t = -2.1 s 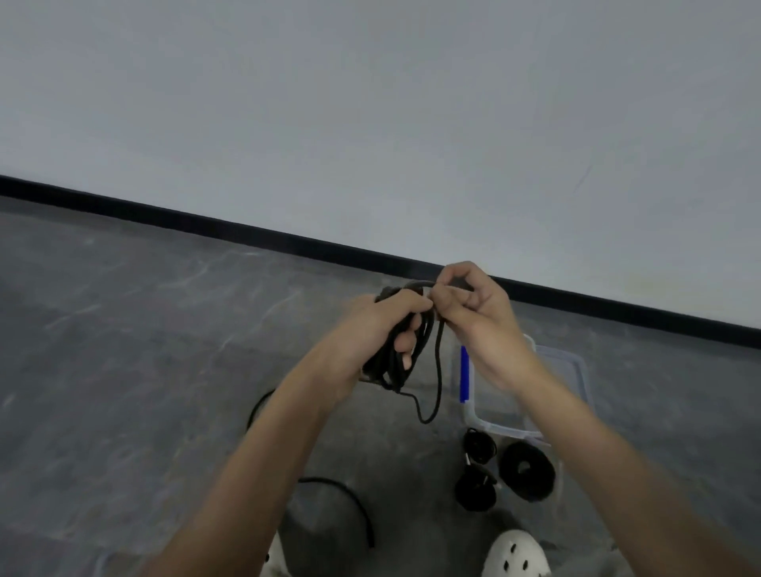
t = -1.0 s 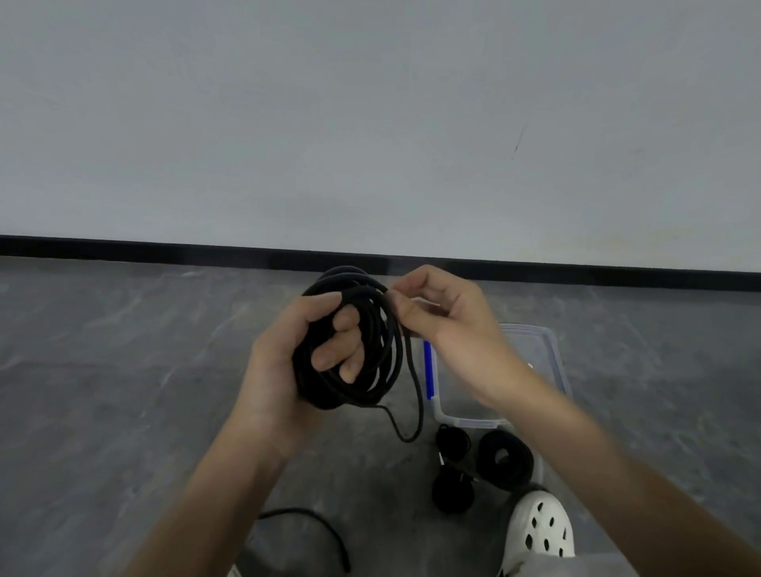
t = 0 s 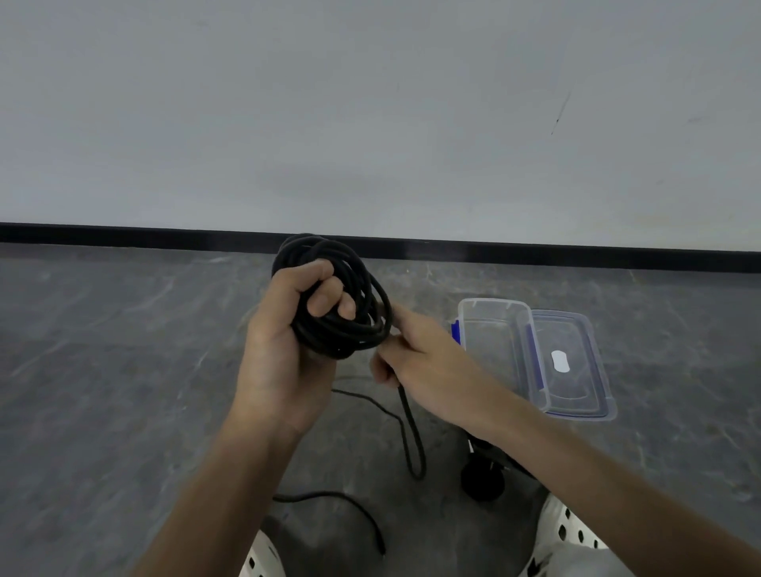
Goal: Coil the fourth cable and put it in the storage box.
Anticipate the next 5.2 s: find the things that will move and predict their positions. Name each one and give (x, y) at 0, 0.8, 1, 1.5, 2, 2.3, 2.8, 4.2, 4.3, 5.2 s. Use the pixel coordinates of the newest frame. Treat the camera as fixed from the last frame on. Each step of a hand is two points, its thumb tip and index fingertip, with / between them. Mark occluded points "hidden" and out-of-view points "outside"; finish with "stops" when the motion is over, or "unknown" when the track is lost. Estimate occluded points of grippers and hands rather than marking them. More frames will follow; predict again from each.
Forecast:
long black cable: (332, 296) (292, 272) (294, 271) (320, 287) (350, 327) (364, 374) (369, 359) (365, 327) (364, 324) (318, 291)
left hand: (328, 263)/(317, 282) (330, 252)/(331, 284) (344, 261)/(341, 289) (397, 294)/(334, 326) (402, 321)/(338, 370) (422, 344)/(371, 405) (414, 386)/(379, 401) (371, 309)/(357, 308) (368, 304)/(337, 303) (315, 261)/(305, 272)
right hand: (374, 334)/(350, 335) (319, 417)/(302, 358) (338, 403)/(315, 387) (351, 397)/(347, 411) (380, 382)/(378, 391) (388, 374)/(394, 364) (417, 313)/(418, 320) (401, 280)/(399, 282) (407, 280)/(391, 279) (372, 308)/(342, 292)

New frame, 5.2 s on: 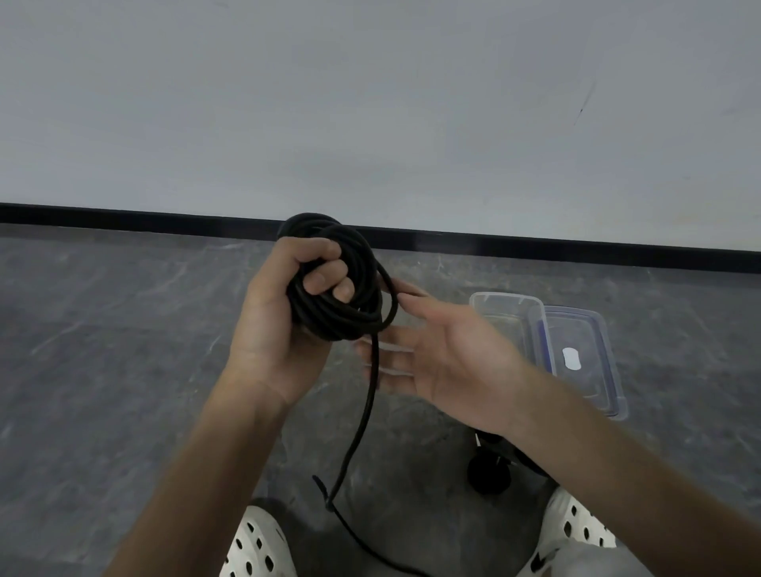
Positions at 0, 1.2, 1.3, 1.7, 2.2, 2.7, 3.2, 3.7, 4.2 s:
long black cable: (335, 277) (278, 252) (301, 262) (355, 310) (368, 344) (370, 343) (398, 356) (403, 353) (402, 348)
left hand: (334, 247)/(324, 258) (333, 261)/(316, 277) (355, 276)/(332, 297) (416, 277)/(354, 345) (424, 276)/(380, 354) (416, 272)/(383, 353) (400, 251)/(420, 368) (460, 366)/(433, 372) (453, 352)/(422, 364)
right hand: (389, 297)/(358, 280) (341, 378)/(320, 387) (347, 366)/(334, 387) (365, 356)/(364, 360) (382, 352)/(386, 339) (373, 339)/(384, 336) (395, 338)/(430, 288) (409, 333)/(424, 307) (420, 300)/(423, 288)

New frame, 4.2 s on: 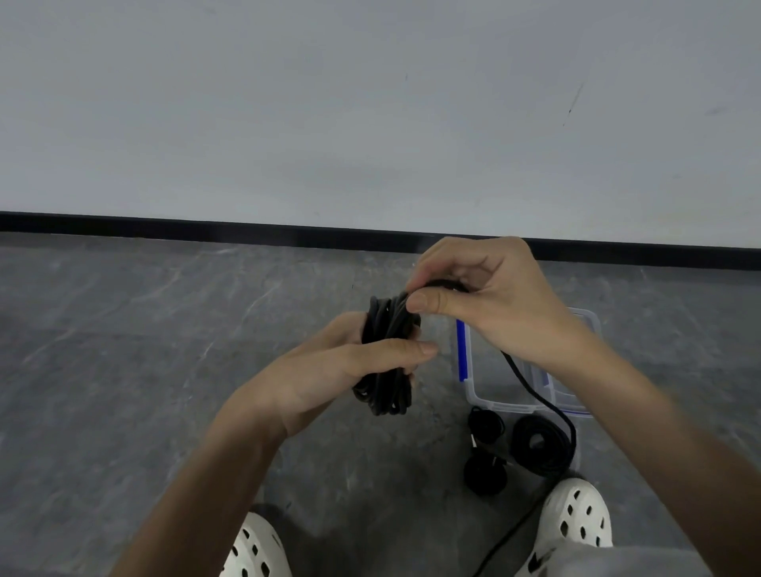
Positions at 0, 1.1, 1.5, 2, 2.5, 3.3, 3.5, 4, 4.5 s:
long black cable: (389, 351) (388, 355) (389, 341) (389, 334) (388, 336) (369, 300) (362, 289) (347, 276) (318, 252)
left hand: (438, 354)/(409, 367) (453, 334)/(404, 375) (420, 333)/(407, 353) (420, 332)/(396, 341) (403, 289)/(394, 345) (379, 290)/(344, 315) (378, 281)/(347, 311) (366, 268)/(343, 297) (374, 251)/(367, 271)
right hand: (405, 303)/(409, 291) (407, 284)/(398, 280) (414, 259)/(399, 273) (417, 249)/(408, 280) (420, 255)/(402, 277) (404, 290)/(379, 306) (386, 323)/(368, 324) (370, 336)/(348, 314) (352, 355)/(329, 342)

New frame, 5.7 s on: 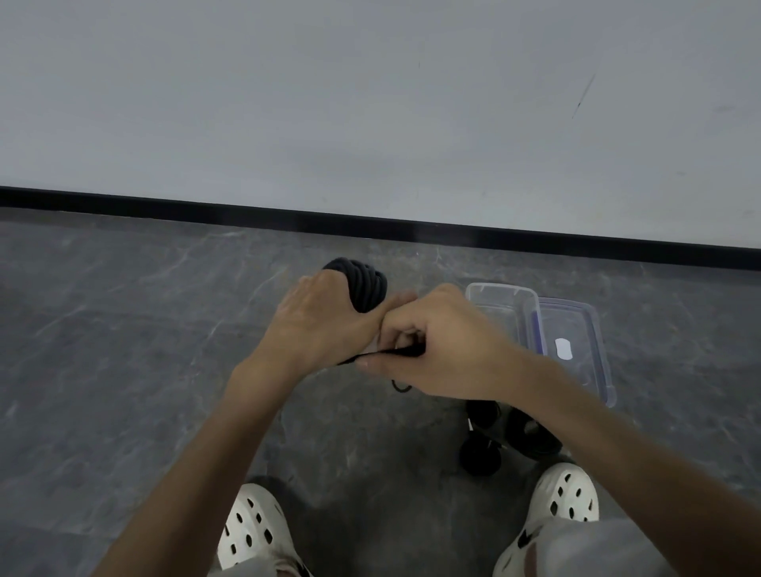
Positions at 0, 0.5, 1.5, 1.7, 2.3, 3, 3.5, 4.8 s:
long black cable: (357, 288) (370, 337) (384, 339) (379, 333) (389, 321) (374, 265) (356, 250) (347, 279)
left hand: (417, 290)/(345, 326) (432, 271)/(382, 348) (426, 292)/(413, 341) (411, 281)/(402, 330) (416, 300)/(409, 327) (378, 264)/(373, 256) (373, 242)/(366, 247) (410, 298)/(341, 314)
right hand: (357, 358)/(383, 360) (376, 346)/(394, 318) (403, 295)/(421, 283) (411, 255)/(420, 287) (420, 227)/(423, 255) (405, 272)/(391, 291) (392, 295)/(381, 312) (357, 343)/(359, 372)

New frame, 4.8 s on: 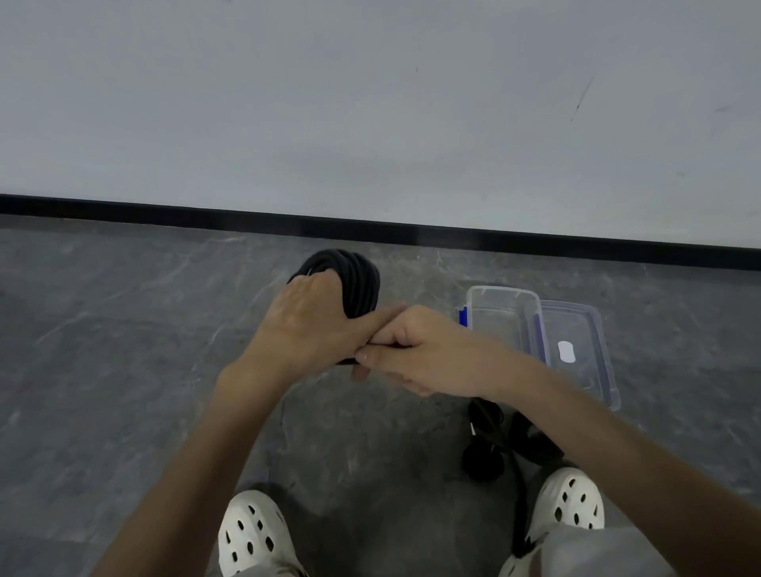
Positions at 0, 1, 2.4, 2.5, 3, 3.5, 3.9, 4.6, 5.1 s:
long black cable: (345, 285) (360, 303) (411, 331) (406, 326) (388, 313) (408, 305) stops
left hand: (408, 304)/(339, 320) (385, 346)/(358, 329) (413, 384)/(419, 360) (411, 381)/(417, 359) (389, 333)/(404, 319) (419, 314)/(427, 315) (421, 326)/(422, 329) (407, 293)/(411, 280) (409, 296)/(413, 291)
right hand: (355, 350)/(357, 379) (402, 280)/(377, 311) (407, 267)/(376, 284) (407, 255)/(376, 293) (406, 325)/(398, 295) (415, 312)/(405, 296) (421, 305)/(399, 283) (406, 290)/(392, 269) (421, 313)/(405, 291)

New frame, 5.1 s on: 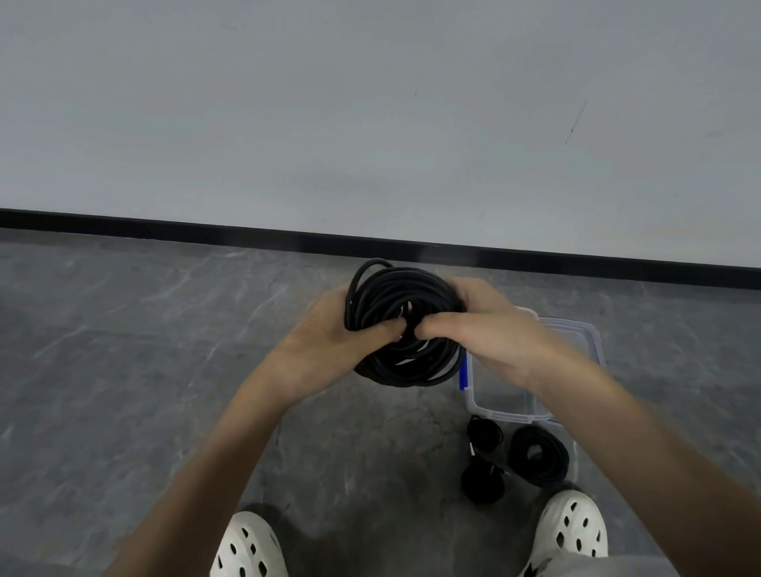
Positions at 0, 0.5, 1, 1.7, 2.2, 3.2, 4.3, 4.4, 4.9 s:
long black cable: (404, 325) (407, 325) (409, 331) (409, 325) (392, 318) (376, 300) (435, 313) (449, 315) (558, 313)
left hand: (405, 318)/(410, 312) (408, 318)/(411, 307) (415, 328)/(416, 306) (414, 320)/(420, 298) (406, 313)/(415, 290) (386, 294)/(379, 271) (442, 307)/(438, 287) (457, 308)/(452, 292) (552, 297)/(503, 255)
right hand: (418, 334)/(402, 312) (417, 335)/(402, 316) (418, 348)/(398, 324) (418, 343)/(400, 295) (406, 338)/(389, 317) (399, 300)/(391, 303) (458, 292)/(437, 271) (467, 290)/(451, 274) (588, 285)/(564, 291)

